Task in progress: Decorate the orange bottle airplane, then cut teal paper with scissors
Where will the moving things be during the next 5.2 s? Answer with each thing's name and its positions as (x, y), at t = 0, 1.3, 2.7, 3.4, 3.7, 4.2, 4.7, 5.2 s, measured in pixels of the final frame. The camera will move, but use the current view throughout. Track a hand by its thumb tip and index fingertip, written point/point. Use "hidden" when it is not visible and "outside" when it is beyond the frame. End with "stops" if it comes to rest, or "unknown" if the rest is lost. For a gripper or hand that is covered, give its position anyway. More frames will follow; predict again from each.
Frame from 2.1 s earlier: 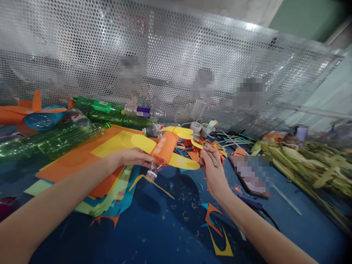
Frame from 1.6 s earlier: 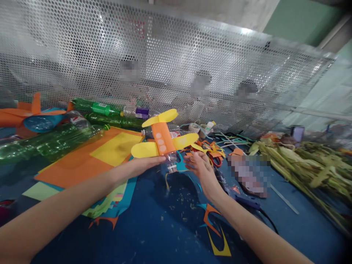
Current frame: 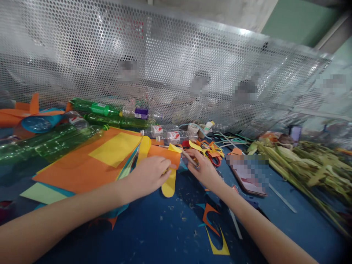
pale slim pen: (190, 159) (190, 168) (188, 171) (186, 172) (186, 173) (188, 172) (191, 172) (187, 176)
left hand: (169, 171)/(167, 173) (169, 180)/(173, 173) stops
right hand: (191, 164)/(186, 155) (183, 162)/(186, 167) (181, 165)/(185, 170) (179, 166)/(183, 171) (179, 166)/(183, 171) (181, 166)/(186, 172) (186, 166)/(191, 172) (181, 170)/(187, 176)

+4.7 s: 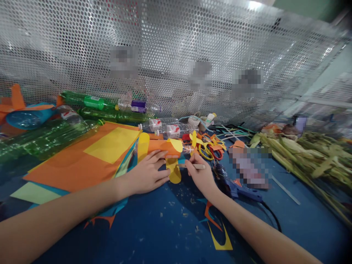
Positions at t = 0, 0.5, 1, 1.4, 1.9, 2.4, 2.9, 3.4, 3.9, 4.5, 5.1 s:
right hand: (186, 161)/(191, 167) (182, 165)/(187, 171) (181, 163)/(186, 168) (181, 162)/(187, 167) (188, 164)/(194, 169) (179, 162)/(184, 167) (186, 157)/(191, 163) (183, 159)/(188, 165) stops

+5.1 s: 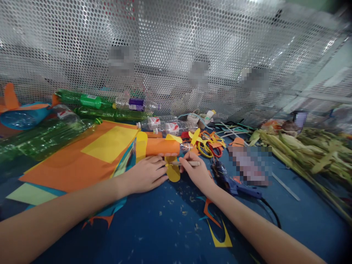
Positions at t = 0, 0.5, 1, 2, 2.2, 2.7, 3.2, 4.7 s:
right hand: (180, 158)/(185, 164) (180, 158)/(186, 164) (181, 157)/(186, 164) (181, 157)/(187, 164) (182, 157)/(187, 164) stops

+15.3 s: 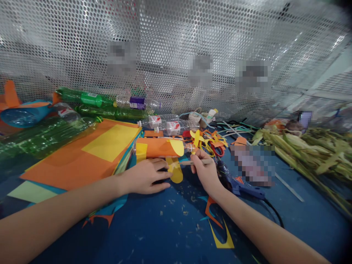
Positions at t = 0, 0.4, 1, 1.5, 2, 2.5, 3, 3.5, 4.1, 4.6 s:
pale slim pen: (195, 162) (191, 163) (191, 164) (190, 164) (190, 164) (191, 164) (192, 164) (190, 164) (190, 164) (202, 161)
left hand: (169, 187)/(172, 178) (169, 187)/(172, 178) (169, 186)/(172, 178) (169, 186)/(172, 177) (169, 186)/(172, 177) (169, 186)/(172, 177) (169, 186)/(172, 178) (169, 186)/(172, 177) (169, 186)/(173, 177) (169, 177)/(173, 168)
right hand: (190, 156)/(196, 163) (188, 157)/(193, 164) (187, 157)/(192, 164) (187, 157)/(192, 164) (187, 157)/(193, 164) (189, 158)/(195, 165) (188, 158)/(193, 165) (187, 158)/(192, 164) (188, 157)/(193, 164) (205, 150)/(203, 160)

